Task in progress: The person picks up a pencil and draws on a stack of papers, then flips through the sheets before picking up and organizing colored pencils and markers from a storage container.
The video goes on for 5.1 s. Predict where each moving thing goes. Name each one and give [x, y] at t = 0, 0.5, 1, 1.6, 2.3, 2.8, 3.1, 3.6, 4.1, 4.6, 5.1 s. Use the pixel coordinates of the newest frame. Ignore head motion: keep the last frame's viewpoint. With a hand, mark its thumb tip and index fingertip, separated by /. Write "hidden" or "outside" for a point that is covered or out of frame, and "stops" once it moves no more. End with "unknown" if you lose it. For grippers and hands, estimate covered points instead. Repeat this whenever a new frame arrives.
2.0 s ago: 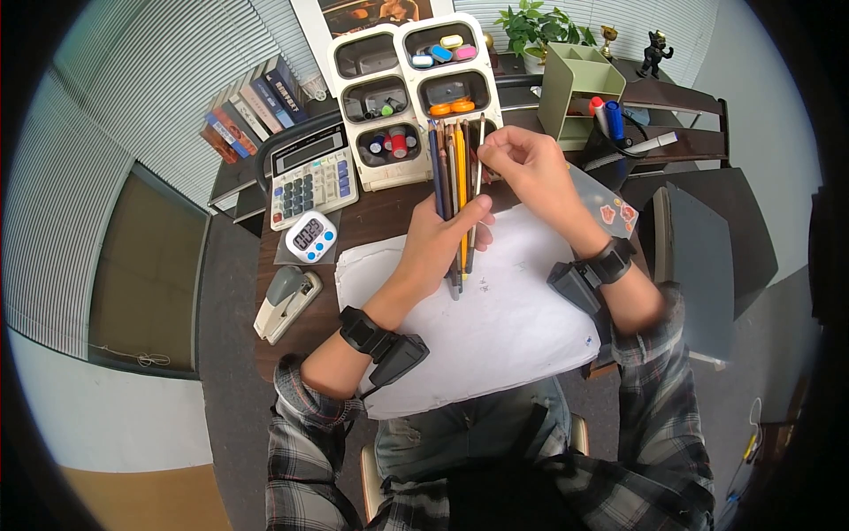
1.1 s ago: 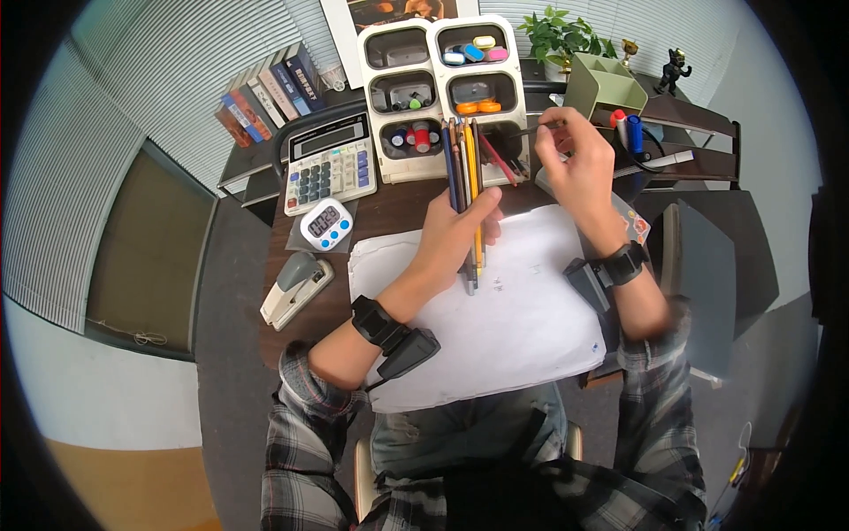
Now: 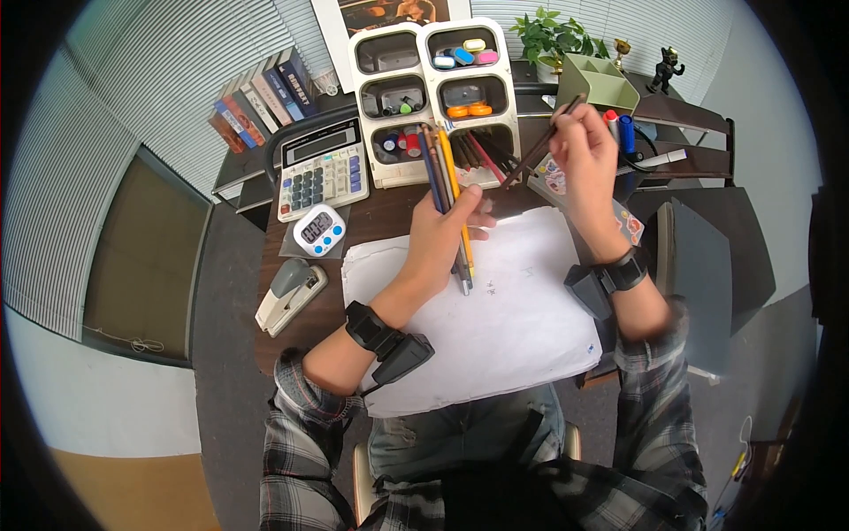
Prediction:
bunch of colored pencils: [447, 202] [445, 202] [458, 202] [465, 202] [440, 199] [466, 204] [441, 200] [435, 199] [464, 204] [451, 201] [444, 200]
dark brown pencil: [541, 142] [533, 134] [495, 146] hidden hidden hidden hidden hidden hidden hidden hidden
yellow pencil: hidden hidden hidden [489, 198] [455, 198] [485, 192] [529, 159] [499, 139] [499, 148] [499, 157] [499, 157]
golden yellow pencil: [456, 196] [453, 196] [467, 194] [477, 194] [448, 194] [480, 192] [449, 194] [443, 193] [478, 187] [528, 155] [498, 140]
left hand: [478, 186]/[477, 191] [472, 184]/[470, 191] [484, 190]/[484, 193] [493, 194]/[497, 195] [461, 174]/[465, 189] [498, 203]/[491, 208] [469, 176]/[470, 187] [458, 175]/[458, 196] [498, 201]/[489, 206] [477, 182]/[481, 194] [469, 177]/[470, 203]
right hand: [555, 117]/[552, 127] [550, 133]/[560, 123] [503, 159]/[509, 150] [496, 160]/[509, 173] [502, 159]/[503, 141] [494, 170]/[497, 163] [562, 120]/[562, 124] [521, 150]/[516, 134] [490, 175]/[493, 166] [551, 117]/[553, 124] [515, 148]/[515, 133]

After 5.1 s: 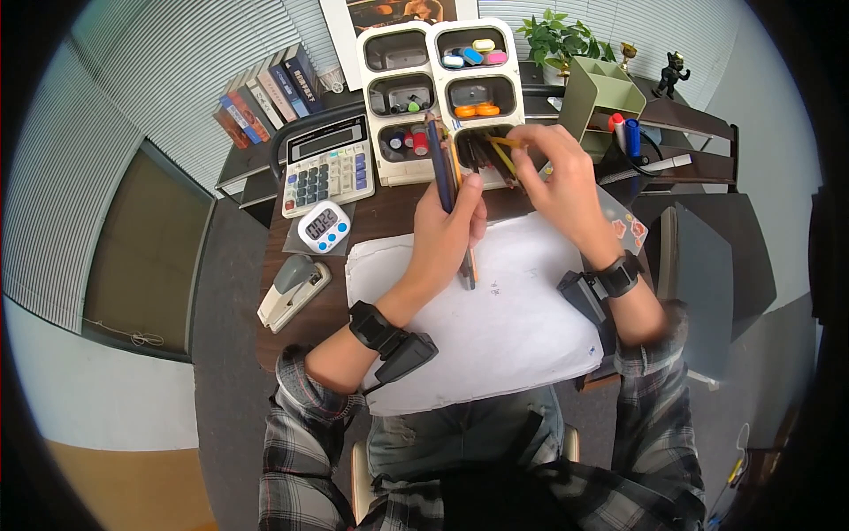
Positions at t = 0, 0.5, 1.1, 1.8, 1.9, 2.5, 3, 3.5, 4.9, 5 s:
bunch of colored pencils: [450, 199] [475, 203] [432, 196] [464, 202] [473, 205] [424, 196] [472, 202] [427, 196] [437, 196] [437, 196]
golden yellow pencil: [505, 141] [502, 149] [498, 159] [498, 159] [498, 159] [498, 159] [498, 159] [498, 159] hidden hidden
gray-brown pencil: hidden [484, 199] [539, 137] hidden hidden hidden hidden hidden hidden hidden
charcoal pencil: hidden hidden hidden hidden [481, 202] [532, 131] hidden hidden hidden hidden
light orange pencil: [462, 210] [484, 216] [445, 208] [473, 211] [482, 215] [439, 208] [485, 199] [539, 132] [496, 156] [496, 156]
reddish brown pencil: hidden hidden hidden hidden hidden hidden hidden [437, 206] [511, 128] [516, 129]
left hand: [476, 176]/[476, 203] [501, 197]/[502, 191] [453, 168]/[452, 197] [478, 185]/[483, 194] [493, 195]/[494, 183] [438, 167]/[438, 190] [500, 192]/[497, 197] [442, 167]/[445, 196] [454, 169]/[464, 189] [459, 172]/[464, 188]
right hand: [522, 149]/[522, 134] [498, 167]/[495, 167] [587, 114]/[586, 113] [499, 171]/[506, 159] [495, 177]/[501, 169] [562, 124]/[569, 118] [503, 170]/[508, 155] [595, 112]/[590, 108] [537, 140]/[546, 128] [537, 142]/[546, 132]

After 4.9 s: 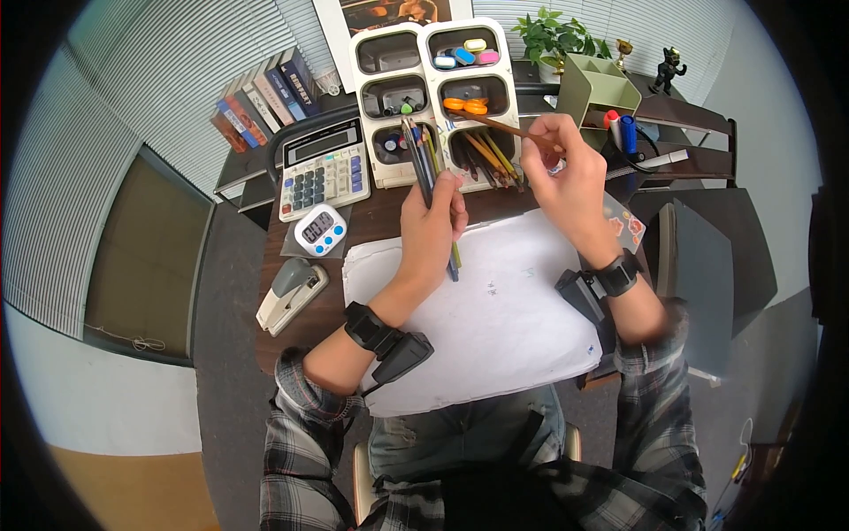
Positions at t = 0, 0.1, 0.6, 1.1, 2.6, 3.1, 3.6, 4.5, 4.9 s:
bunch of colored pencils: [431, 198] [431, 198] [437, 199] [473, 200] [455, 199] [432, 196] [472, 201] [450, 191] [426, 193]
reddish brown pencil: [504, 127] [509, 128] [508, 147] hidden hidden hidden hidden hidden hidden
lime green pencil: [444, 202] [444, 202] [448, 200] [496, 187] [500, 154] [500, 154] hidden hidden hidden
olive brown pencil: hidden hidden hidden hidden [508, 185] [506, 135] hidden hidden hidden
blue pencil: hidden hidden hidden [481, 191] [467, 189] [439, 193] [488, 190] [478, 157] hidden
gray pencil: hidden hidden hidden hidden hidden hidden hidden [460, 174] [526, 153]
left hand: [448, 170]/[458, 189] [453, 173]/[458, 188] [457, 175]/[467, 187] [496, 201]/[499, 215] [479, 186]/[494, 189] [447, 171]/[462, 186] [492, 199]/[503, 208] [453, 172]/[473, 200] [442, 168]/[465, 186]
right hand: [530, 139]/[539, 127] [530, 141]/[539, 131] [520, 154]/[524, 146] [495, 169]/[506, 166] [534, 137]/[534, 135] [521, 139]/[529, 130] [497, 172]/[507, 166] [512, 162]/[509, 147] [566, 121]/[560, 123]

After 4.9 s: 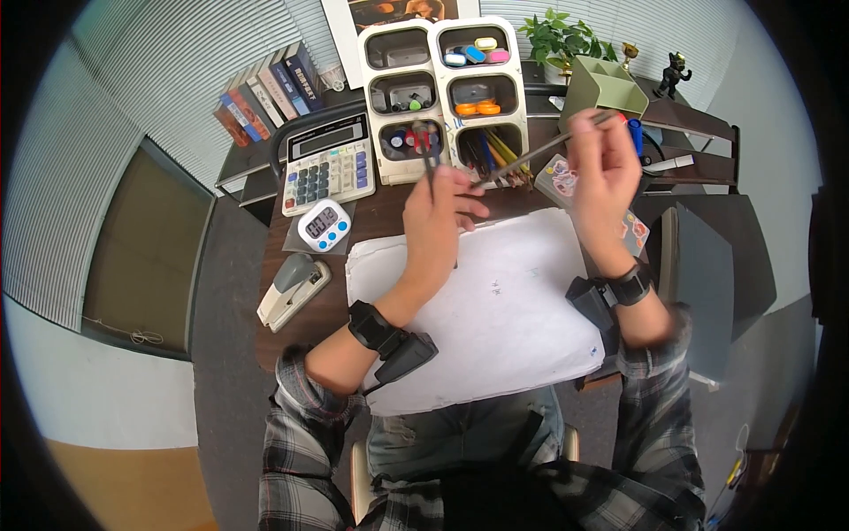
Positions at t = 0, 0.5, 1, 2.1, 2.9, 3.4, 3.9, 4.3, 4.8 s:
bunch of colored pencils: [434, 190] [432, 188] [454, 190] [498, 158] [496, 158] [506, 163] [508, 161] [499, 158] [499, 158]
gray pencil: [536, 153] [546, 137] hidden hidden hidden hidden hidden hidden hidden
navy pencil: hidden [438, 193] [456, 190] [490, 155] hidden hidden hidden hidden hidden
black pencil: hidden [427, 179] [447, 179] hidden [470, 200] [487, 194] [469, 153] hidden hidden
left hand: [451, 166]/[472, 184] [435, 167]/[450, 177] [443, 170]/[476, 181] [462, 176]/[462, 159] [437, 178]/[482, 174] [433, 174]/[483, 169] [407, 173]/[437, 165] [425, 164]/[453, 161] [443, 164]/[468, 154]
right hand: [576, 123]/[570, 124] [553, 144]/[552, 134] [511, 166]/[515, 145] [533, 149]/[524, 127] [501, 184]/[490, 157] [499, 188]/[493, 153] [506, 166]/[509, 159] [517, 171]/[511, 199] [558, 125]/[551, 129]

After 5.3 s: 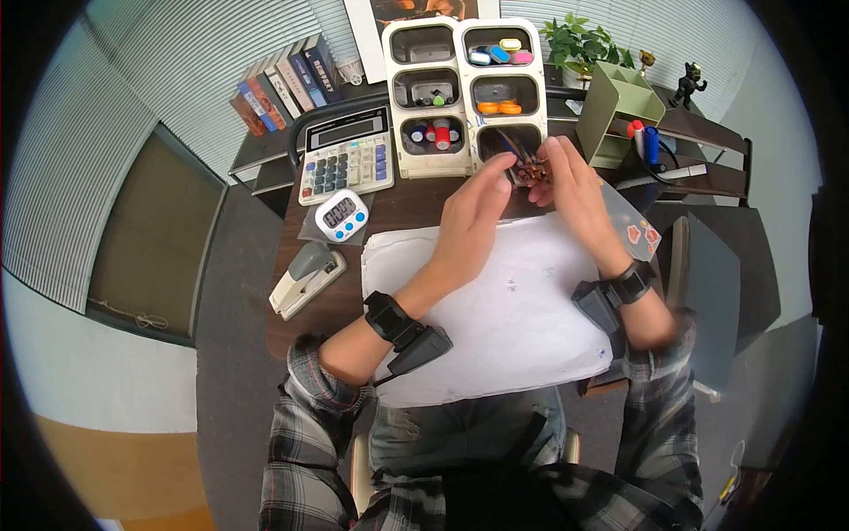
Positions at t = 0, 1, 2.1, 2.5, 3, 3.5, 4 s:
left hand: [502, 180]/[509, 160] [500, 199]/[492, 152] [507, 200]/[498, 156] [499, 193]/[489, 151] [502, 193]/[491, 152] [505, 192]/[490, 154] [498, 188]/[488, 159]
right hand: [553, 139]/[540, 160] [522, 187]/[522, 144] [520, 185]/[515, 143] [521, 186]/[516, 147] [519, 184]/[514, 147] [518, 179]/[514, 150] [517, 177]/[519, 150]

